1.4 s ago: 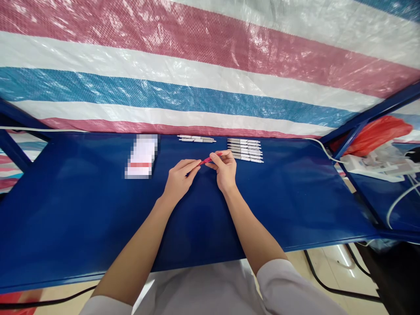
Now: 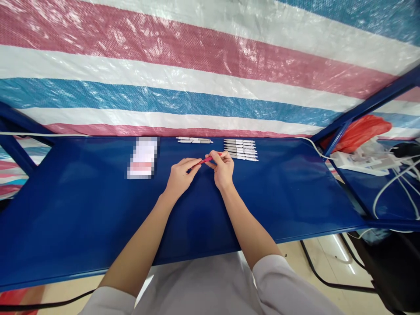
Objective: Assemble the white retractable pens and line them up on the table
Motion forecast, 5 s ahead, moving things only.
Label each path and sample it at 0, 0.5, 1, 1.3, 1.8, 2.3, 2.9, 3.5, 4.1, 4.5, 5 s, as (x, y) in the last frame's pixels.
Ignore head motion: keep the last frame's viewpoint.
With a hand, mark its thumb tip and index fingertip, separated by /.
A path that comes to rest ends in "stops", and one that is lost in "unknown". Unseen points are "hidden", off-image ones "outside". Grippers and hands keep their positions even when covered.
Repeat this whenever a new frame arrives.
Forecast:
left hand: (201, 164)/(204, 160) (201, 162)/(204, 158) (202, 166)/(204, 163) (204, 169)/(207, 166) (202, 167)/(206, 167) (204, 168)/(206, 165) (204, 169)/(206, 167) (204, 167)/(207, 169) (204, 169)/(205, 165) stops
right hand: (213, 151)/(219, 159) (213, 149)/(215, 150) (212, 149)/(213, 148) (212, 150)/(216, 153) (211, 151)/(213, 150) (213, 150)/(215, 148) (213, 151)/(215, 147) (215, 150)/(214, 148) (214, 152)/(216, 153) (213, 152)/(212, 149) (211, 151)/(212, 151)

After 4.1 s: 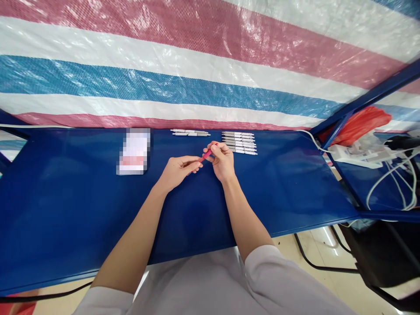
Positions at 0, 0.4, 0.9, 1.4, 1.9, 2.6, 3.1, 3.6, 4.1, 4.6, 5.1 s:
red retractable pen: (202, 158) (200, 157) (200, 158) (199, 162) (200, 157) (200, 156) (184, 147) (181, 148) (203, 141) (220, 157) (224, 152)
left hand: (201, 164)/(202, 159) (200, 161)/(202, 161) (200, 163)/(201, 159) (200, 162)/(201, 171) (200, 162)/(201, 157) (199, 161)/(200, 157) (189, 148)/(188, 148) (187, 147)/(187, 149) (196, 156)/(199, 151) (201, 168)/(200, 153) (199, 165)/(196, 150)
right hand: (212, 145)/(213, 147) (210, 145)/(210, 143) (208, 144)/(210, 145) (210, 145)/(208, 143) (210, 143)/(209, 145) (209, 144)/(209, 144) (210, 143)/(207, 142) (200, 154)/(201, 148) (227, 140)/(224, 140) (242, 140)/(235, 143) (246, 148)/(242, 155)

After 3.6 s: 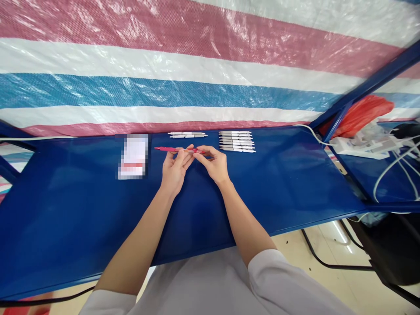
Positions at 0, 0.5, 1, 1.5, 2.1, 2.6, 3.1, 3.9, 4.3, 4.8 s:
red retractable pen: (177, 150) (199, 142) (217, 157) (221, 151) (217, 153) (218, 150) (220, 152) (218, 153) (215, 152) (220, 153)
left hand: (183, 148)/(184, 150) (192, 156)/(196, 152) (199, 169)/(197, 154) (197, 166)/(194, 152) unknown
right hand: (195, 154)/(196, 149) (222, 139)/(220, 140) (238, 139)/(231, 142) (243, 147)/(239, 153) (239, 146)/(237, 152) (239, 147)/(239, 150) (243, 146)/(240, 149) (239, 146)/(239, 150) (237, 146)/(237, 151) (242, 147)/(240, 151)

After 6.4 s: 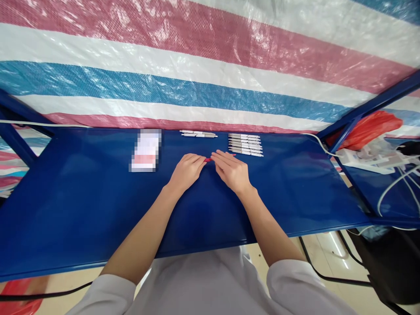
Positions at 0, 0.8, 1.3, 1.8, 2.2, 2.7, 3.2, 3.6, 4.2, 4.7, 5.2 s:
red retractable pen: (218, 158) (236, 159) (243, 157) (244, 155) stops
left hand: (206, 162)/(208, 161) (208, 169)/(204, 156) (208, 170)/(203, 155) (209, 170)/(204, 156) (209, 169)/(204, 156) (205, 170)/(202, 159) (192, 170)/(192, 160) (192, 168)/(191, 158) (204, 137)/(207, 133) (203, 138)/(207, 136) (204, 142)/(209, 140)
right hand: (218, 163)/(209, 158) (236, 160)/(229, 160) (244, 158)/(236, 157) (242, 155)/(236, 156) (245, 154)/(237, 155) (238, 156)/(234, 154) (208, 167)/(204, 159) (207, 167)/(204, 158) unknown

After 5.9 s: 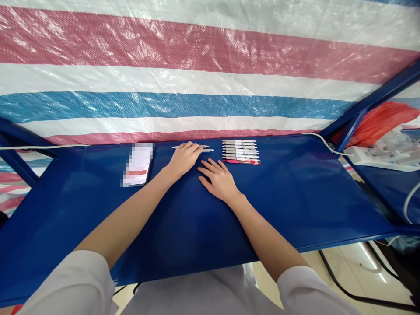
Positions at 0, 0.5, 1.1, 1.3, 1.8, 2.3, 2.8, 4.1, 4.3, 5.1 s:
white pen with grey grip: (194, 151) (192, 153) (198, 175) (198, 170) (198, 171) (199, 171) (201, 169) (201, 168) (200, 168) (197, 169)
left hand: (198, 153)/(204, 151) (194, 153)/(201, 149) (200, 170)/(202, 165) (201, 171)/(200, 166) (200, 174)/(202, 172) (200, 175)/(203, 174) (203, 174)/(204, 168) (200, 170)/(204, 174) (201, 171)/(202, 168) (198, 173)/(199, 167)
right hand: (201, 176)/(197, 168) (203, 171)/(198, 164) (203, 158)/(205, 155) (205, 152)/(208, 150) (203, 155)/(208, 154) (203, 156)/(208, 155) (208, 154)/(209, 150) (210, 152)/(212, 146) (207, 153)/(209, 151) (204, 155)/(208, 152)

